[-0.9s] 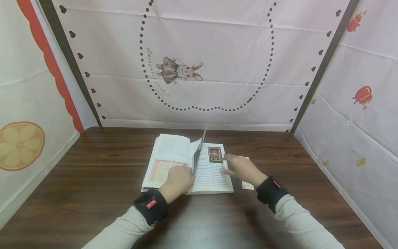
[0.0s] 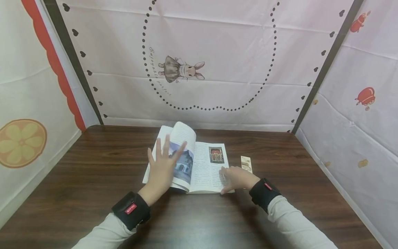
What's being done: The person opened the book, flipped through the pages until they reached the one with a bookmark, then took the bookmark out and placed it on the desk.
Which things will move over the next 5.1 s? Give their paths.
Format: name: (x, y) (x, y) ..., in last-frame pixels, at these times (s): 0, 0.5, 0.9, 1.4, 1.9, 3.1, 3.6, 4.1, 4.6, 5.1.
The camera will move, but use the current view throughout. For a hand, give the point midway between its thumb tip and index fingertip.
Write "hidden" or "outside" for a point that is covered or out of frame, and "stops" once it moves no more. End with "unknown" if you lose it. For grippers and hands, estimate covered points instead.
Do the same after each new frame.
cream bookmark with green picture: hidden hidden hidden hidden hidden (195, 168) (195, 168) (195, 168) (222, 169) (239, 172)
left hand: (172, 155) (180, 176) (179, 175) (192, 183) (187, 178) (169, 160) (178, 179) stops
right hand: (212, 181) (212, 180) (215, 180) (215, 167) (213, 156) (208, 181) (198, 173) (188, 171) (216, 172) (236, 173)

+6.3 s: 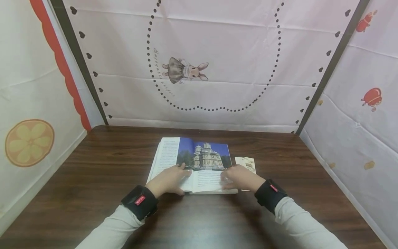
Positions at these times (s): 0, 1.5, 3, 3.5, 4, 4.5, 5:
left hand: (180, 181) (183, 165) (188, 177) (193, 179) (193, 177) (189, 168) (170, 153)
right hand: (215, 182) (211, 181) (216, 180) (217, 167) (214, 160) (216, 168) (215, 182)

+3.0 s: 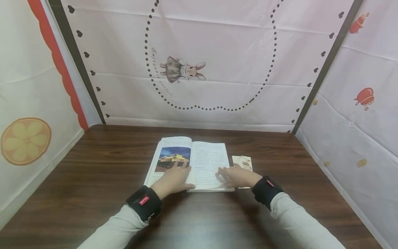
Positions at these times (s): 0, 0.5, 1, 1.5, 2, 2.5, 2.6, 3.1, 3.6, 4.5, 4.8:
left hand: (186, 176) (191, 177) (190, 176) (186, 166) (168, 151) (175, 158) (182, 167) (188, 170) (193, 175) (185, 167) (178, 160)
right hand: (213, 179) (215, 165) (211, 159) (213, 167) (212, 180) (213, 179) (213, 179) (216, 175) (212, 164) (213, 177) (212, 180)

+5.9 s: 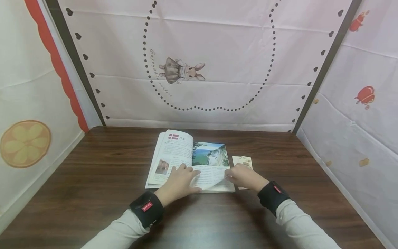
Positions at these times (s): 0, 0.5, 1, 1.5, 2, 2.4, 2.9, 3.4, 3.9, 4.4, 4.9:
left hand: (192, 181) (193, 180) (189, 174) (167, 149) (181, 174) (181, 176) (190, 181) (189, 178) (184, 175) (168, 160) (178, 174)
right hand: (218, 178) (216, 169) (216, 158) (209, 177) (208, 182) (210, 182) (214, 173) (211, 164) (213, 178) (212, 185) (211, 182)

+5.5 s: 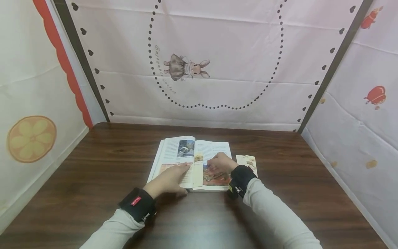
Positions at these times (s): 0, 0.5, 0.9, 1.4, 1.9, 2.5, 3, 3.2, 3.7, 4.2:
cream bookmark with yellow picture: (198, 171) (197, 170) (215, 169) (258, 170) (264, 173) stops
left hand: (181, 177) (181, 178) (181, 177) (181, 177) (182, 177) (181, 177) (181, 177) (184, 177) (191, 182) (193, 181)
right hand: (199, 165) (192, 166) (210, 165) (249, 168) (256, 169) (235, 161) (214, 179) (215, 180) (220, 172) (213, 161)

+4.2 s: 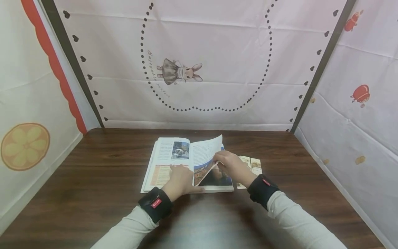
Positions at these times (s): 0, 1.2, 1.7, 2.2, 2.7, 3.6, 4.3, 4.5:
left hand: (188, 183) (162, 152) (179, 175) (185, 176) (190, 180) (186, 177) (169, 161) (162, 161)
right hand: (207, 163) (210, 179) (210, 179) (211, 179) (215, 169) (208, 156) (210, 180) (211, 180)

